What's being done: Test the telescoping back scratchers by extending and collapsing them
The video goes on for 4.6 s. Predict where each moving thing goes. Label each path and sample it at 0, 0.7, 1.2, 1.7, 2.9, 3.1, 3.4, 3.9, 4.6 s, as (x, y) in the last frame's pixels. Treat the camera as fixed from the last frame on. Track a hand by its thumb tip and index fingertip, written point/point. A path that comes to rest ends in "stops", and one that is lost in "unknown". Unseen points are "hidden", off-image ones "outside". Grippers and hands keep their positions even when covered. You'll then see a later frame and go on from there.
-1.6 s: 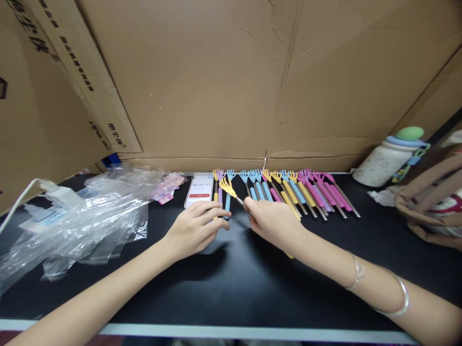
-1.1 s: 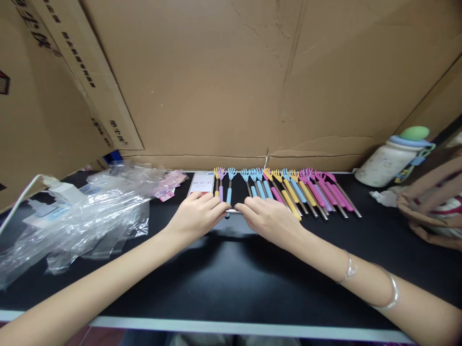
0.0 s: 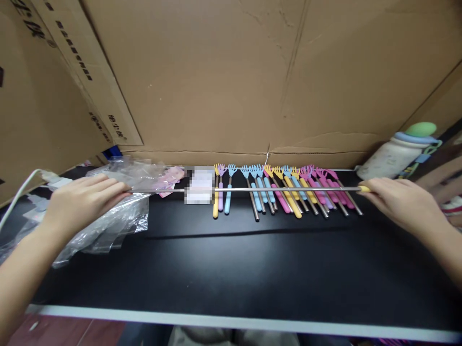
yellow telescoping back scratcher: (245, 189) (249, 219) (253, 201) (253, 194) (253, 195) (254, 190) (253, 218) (256, 227) (259, 199)
left hand: (127, 192)/(125, 194) (224, 220)/(214, 223) (162, 202)/(153, 204) (150, 192)/(146, 195) (144, 191)/(143, 192) (154, 187)/(153, 187) (215, 211)/(211, 218) (209, 225)/(201, 229) (149, 194)/(149, 196)
right hand: (352, 197)/(360, 192) (274, 220)/(277, 221) (347, 205)/(345, 204) (356, 200)/(362, 204) (365, 203)/(365, 201) unknown

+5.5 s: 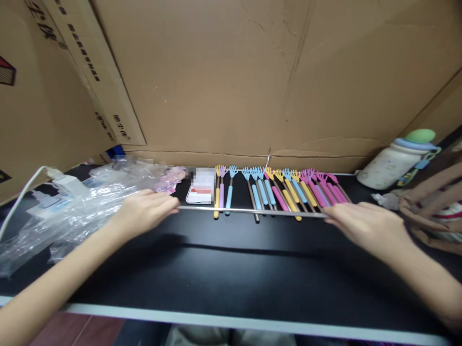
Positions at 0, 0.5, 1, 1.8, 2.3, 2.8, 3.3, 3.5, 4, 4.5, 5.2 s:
yellow telescoping back scratcher: (254, 211) (260, 199) (261, 205) (260, 208) (261, 198) (252, 201) (253, 216) (254, 209) (263, 197) (267, 204) (257, 224)
left hand: (176, 207)/(168, 209) (146, 193)/(141, 193) (174, 203)/(170, 204) (172, 202)/(161, 202) (149, 192)/(144, 190) (168, 197)/(161, 198) (239, 214)/(227, 217) (212, 204)/(201, 205) (146, 188)/(140, 189) (182, 196)/(176, 200) (228, 219)/(220, 222)
right hand: (328, 219)/(327, 214) (378, 213)/(380, 208) (343, 214)/(345, 213) (346, 216)/(352, 215) (376, 211)/(382, 210) (329, 208)/(336, 211) (266, 219)/(272, 219) (293, 213)/(297, 212) (387, 214)/(381, 206) (350, 215)/(346, 212) (279, 225)/(281, 225)

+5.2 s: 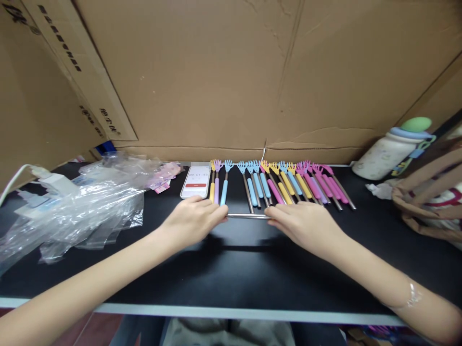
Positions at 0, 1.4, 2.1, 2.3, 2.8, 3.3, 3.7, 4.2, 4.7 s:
yellow telescoping back scratcher: (251, 216) (257, 185) (254, 187) (254, 183) (247, 211) (248, 201) (243, 198) (243, 209) (242, 216)
left hand: (222, 213)/(214, 216) (137, 180)/(133, 180) (130, 183)/(130, 176) (130, 185)/(132, 178) (219, 207)/(216, 206) (223, 199)/(220, 196) (212, 191)/(210, 180) (215, 194)/(208, 177) (215, 192)/(213, 178)
right hand: (273, 217)/(276, 217) (378, 191)/(374, 189) (378, 198)/(374, 192) (380, 195)/(374, 190) (271, 213)/(270, 211) (263, 207)/(264, 202) (264, 210)/(263, 206) (262, 224)/(255, 213) (258, 237)/(249, 218)

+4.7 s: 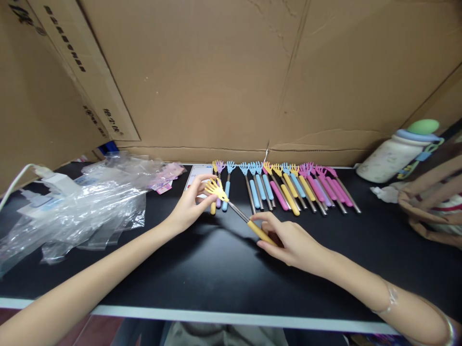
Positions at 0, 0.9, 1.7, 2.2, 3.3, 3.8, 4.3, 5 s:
yellow telescoping back scratcher: (245, 219) (239, 218) (239, 209) (239, 208) (237, 185) stops
left hand: (218, 194)/(216, 180) (206, 180)/(204, 174) (228, 227)/(231, 227) (229, 229)/(230, 231) (226, 227)/(229, 228) (227, 227)/(230, 227) (229, 230)/(234, 232) (229, 230)/(234, 232)
right hand: (262, 241)/(252, 221) (258, 288)/(247, 259) (244, 250)/(245, 235) (241, 250)/(239, 234) (238, 212)/(241, 211) (248, 230)/(249, 231) (254, 235)/(250, 238) (255, 237)/(250, 239)

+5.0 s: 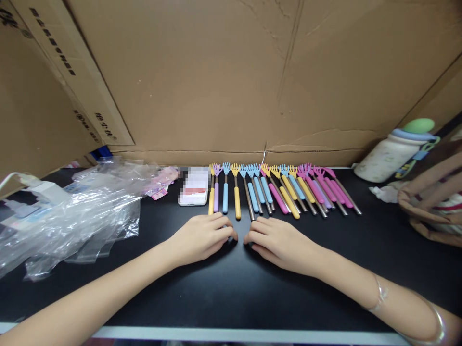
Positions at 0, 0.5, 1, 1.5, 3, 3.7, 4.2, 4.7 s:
blue-claw back scratcher with metal shaft: (248, 193) (248, 193) (248, 193) (246, 197) (248, 205) (244, 210) (243, 213) (243, 225)
light blue handle grip: (253, 198) (253, 198) (253, 198) (249, 201) (256, 211) (251, 225) (252, 247) (254, 245)
left hand: (227, 236)/(232, 239) (227, 236)/(233, 238) (226, 236)/(233, 237) (226, 237)/(232, 239) (237, 226)/(239, 225) (234, 223)/(240, 220) (240, 238)/(243, 237) (244, 256)/(245, 256)
right hand: (254, 243)/(249, 245) (255, 239)/(251, 242) (257, 224)/(248, 208) (258, 227)/(247, 220) (253, 238)/(248, 232) (250, 255)/(246, 250) (252, 244)/(255, 242) (255, 236)/(256, 239)

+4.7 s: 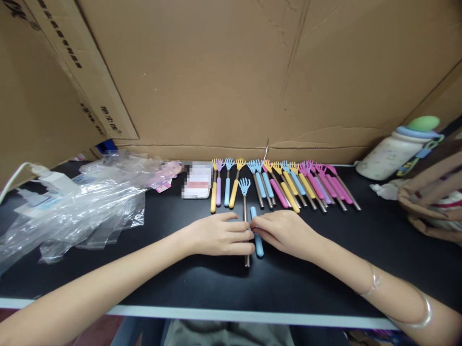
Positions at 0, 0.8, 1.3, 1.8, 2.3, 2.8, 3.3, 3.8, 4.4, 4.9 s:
blue-claw back scratcher with metal shaft: (245, 216) (209, 222) (209, 219) (207, 217) (208, 212) stops
light blue handle grip: (257, 232) (266, 230) (268, 220) (269, 212) (273, 211) (271, 209) (271, 209) (269, 210) (267, 211) (265, 215)
left hand: (246, 245)/(247, 246) (241, 230)/(254, 232) (241, 226)/(241, 221) (229, 223)/(230, 217) (231, 211)/(229, 208) (229, 210)/(229, 206) (231, 212)/(231, 208) (230, 211)/(230, 209) (229, 211)/(229, 210) (231, 215)/(230, 212)
right hand: (256, 228)/(257, 230) (257, 230)/(261, 228) (264, 221)/(264, 220) (272, 216)/(272, 214) (273, 213)/(267, 208) (275, 210)/(266, 208) (272, 211)/(265, 209) (270, 214)/(263, 210) (268, 213)/(261, 211) (265, 216)/(258, 214)

